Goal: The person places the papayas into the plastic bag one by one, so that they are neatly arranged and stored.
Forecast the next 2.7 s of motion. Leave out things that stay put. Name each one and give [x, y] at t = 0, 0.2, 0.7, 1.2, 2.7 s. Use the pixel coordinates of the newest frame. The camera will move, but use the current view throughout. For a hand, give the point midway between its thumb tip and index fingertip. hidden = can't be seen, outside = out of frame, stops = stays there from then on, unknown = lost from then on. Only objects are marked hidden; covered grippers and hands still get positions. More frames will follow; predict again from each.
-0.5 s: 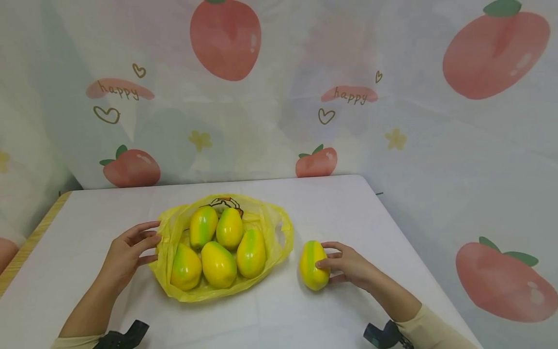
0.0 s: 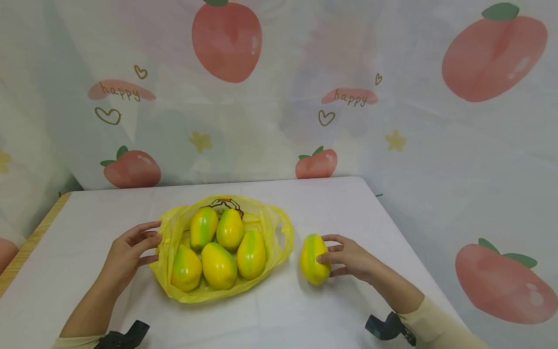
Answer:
yellow-green papaya: [315, 260] [315, 248] [301, 218] [277, 207] [255, 218]
right hand: [328, 249] [328, 238] [315, 207] [287, 197] [261, 211]

